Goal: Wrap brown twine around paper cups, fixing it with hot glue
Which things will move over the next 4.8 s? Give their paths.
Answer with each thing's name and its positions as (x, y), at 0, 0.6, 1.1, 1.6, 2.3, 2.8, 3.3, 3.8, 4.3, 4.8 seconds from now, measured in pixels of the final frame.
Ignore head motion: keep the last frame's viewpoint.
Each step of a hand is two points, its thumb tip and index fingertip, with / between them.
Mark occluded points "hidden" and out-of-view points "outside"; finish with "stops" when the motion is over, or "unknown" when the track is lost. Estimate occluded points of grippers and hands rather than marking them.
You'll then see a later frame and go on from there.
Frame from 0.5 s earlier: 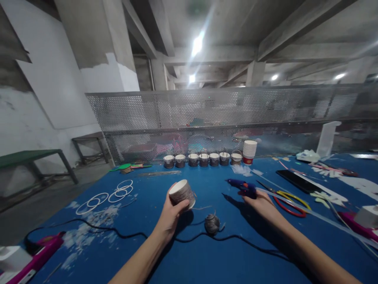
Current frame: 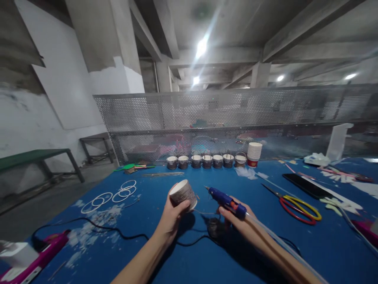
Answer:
blue hot glue gun: (227, 202) (222, 219) (221, 222) (220, 223) (223, 221) (224, 220) (225, 220) (224, 219) (238, 196) (238, 195)
left hand: (190, 199)/(178, 183) (192, 198)/(185, 190) (194, 199)/(183, 187) (195, 199)/(184, 188) (195, 200)/(187, 189) (194, 200)/(187, 188) (194, 200)/(187, 188) (193, 201)/(186, 188) (192, 201)/(187, 190) (191, 198)/(181, 186)
right hand: (220, 207)/(221, 211) (216, 224)/(225, 233) (215, 225)/(221, 236) (217, 229)/(218, 235) (218, 225)/(222, 234) (218, 224)/(223, 234) (219, 225)/(223, 233) (218, 224)/(226, 235) (231, 199)/(232, 213) (236, 196)/(238, 202)

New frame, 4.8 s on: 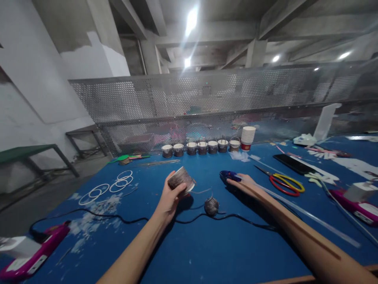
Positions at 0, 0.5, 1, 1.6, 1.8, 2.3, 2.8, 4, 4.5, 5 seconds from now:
twine-wrapped paper cup: (182, 181) (184, 182) (182, 180) (183, 181) (183, 180) (183, 180) (187, 184) (191, 188) stops
blue hot glue gun: (232, 177) (223, 188) (228, 174) (228, 177) (227, 177) (229, 175) stops
left hand: (186, 183)/(177, 173) (189, 184)/(179, 174) (188, 183)/(180, 174) (188, 183)/(179, 175) (188, 183)/(179, 175) (189, 183)/(179, 175) (193, 185)/(184, 177) (199, 190)/(187, 181) stops
right hand: (229, 178)/(231, 183) (236, 195)/(230, 185) (232, 183)/(227, 179) (234, 182)/(230, 180) (230, 185)/(228, 179) (231, 182)/(232, 176) (208, 206)/(207, 199) (203, 197)/(202, 204) stops

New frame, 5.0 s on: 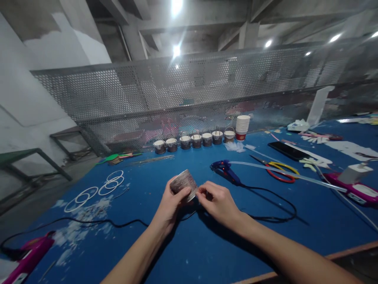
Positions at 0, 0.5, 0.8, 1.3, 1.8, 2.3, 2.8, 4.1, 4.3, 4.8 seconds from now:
twine-wrapped paper cup: (184, 185) (184, 185) (184, 185) (185, 184) (184, 184) (186, 184) (185, 184) (177, 180) stops
left hand: (191, 186)/(182, 178) (191, 187)/(181, 176) (191, 188)/(182, 175) (188, 188)/(178, 173) (191, 190)/(179, 174) (191, 190)/(185, 179) (189, 190)/(183, 177) (179, 183)/(176, 173) (180, 185)/(176, 173) (184, 185)/(180, 176)
right hand: (199, 192)/(198, 198) (201, 190)/(199, 197) (199, 191)/(199, 196) (199, 190)/(199, 196) (198, 194)/(198, 199) (199, 192)/(200, 198) (199, 191)/(200, 198) (243, 183)/(244, 180) (226, 177)/(226, 172) (224, 175)/(219, 176)

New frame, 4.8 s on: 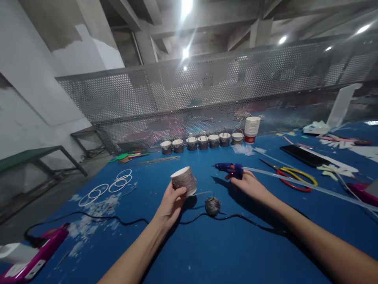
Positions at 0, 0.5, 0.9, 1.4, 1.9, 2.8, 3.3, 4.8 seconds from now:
blue hot glue gun: (230, 169) (219, 202) (216, 204) (217, 203) (219, 201) (220, 200) (219, 202) (222, 200)
right hand: (230, 179)/(225, 180) (215, 208)/(217, 210) (214, 209)/(214, 210) (214, 209)/(215, 210) (218, 207)/(218, 210) (218, 206)/(220, 209) (217, 208)/(218, 211) (218, 205)/(219, 208)

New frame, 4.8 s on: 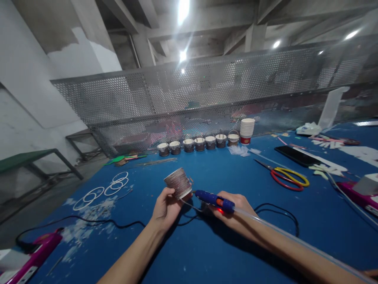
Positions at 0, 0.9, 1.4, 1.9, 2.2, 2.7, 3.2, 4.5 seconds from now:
blue hot glue gun: (216, 200) (214, 203) (218, 198) (228, 177) stops
left hand: (177, 189)/(181, 174) (174, 190)/(180, 174) (172, 191)/(180, 174) (176, 188)/(179, 175) (178, 187)/(175, 178) (180, 187)/(174, 178) (184, 188)/(175, 181) (186, 191)/(181, 181)
right hand: (213, 206)/(214, 209) (210, 208)/(213, 212) (212, 204)/(217, 210) (224, 179)/(223, 182) (225, 180)/(225, 182) (239, 200)/(242, 200) (192, 202)/(192, 203) (199, 196)/(198, 201)

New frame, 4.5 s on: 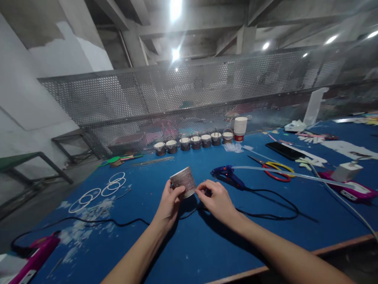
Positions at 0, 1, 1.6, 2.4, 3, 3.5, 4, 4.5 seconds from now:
twine-wrapped paper cup: (183, 182) (184, 183) (184, 184) (183, 184) (176, 178) (179, 179) (187, 179) (191, 174)
blue hot glue gun: (226, 173) (226, 173) (226, 173) (226, 173) (226, 173) (226, 171) (227, 187) (229, 187)
left hand: (185, 186)/(180, 177) (189, 187)/(186, 179) (189, 189)/(184, 177) (189, 188)/(183, 177) (182, 182)/(174, 174) (185, 183)/(177, 176) (195, 182)/(185, 176) (199, 176)/(187, 172)
right hand: (197, 190)/(197, 195) (198, 192)/(197, 198) (198, 193)/(197, 198) (197, 193)/(197, 198) (238, 189)/(236, 190) (224, 177)/(226, 182) (223, 192)/(227, 197) (224, 191)/(230, 197)

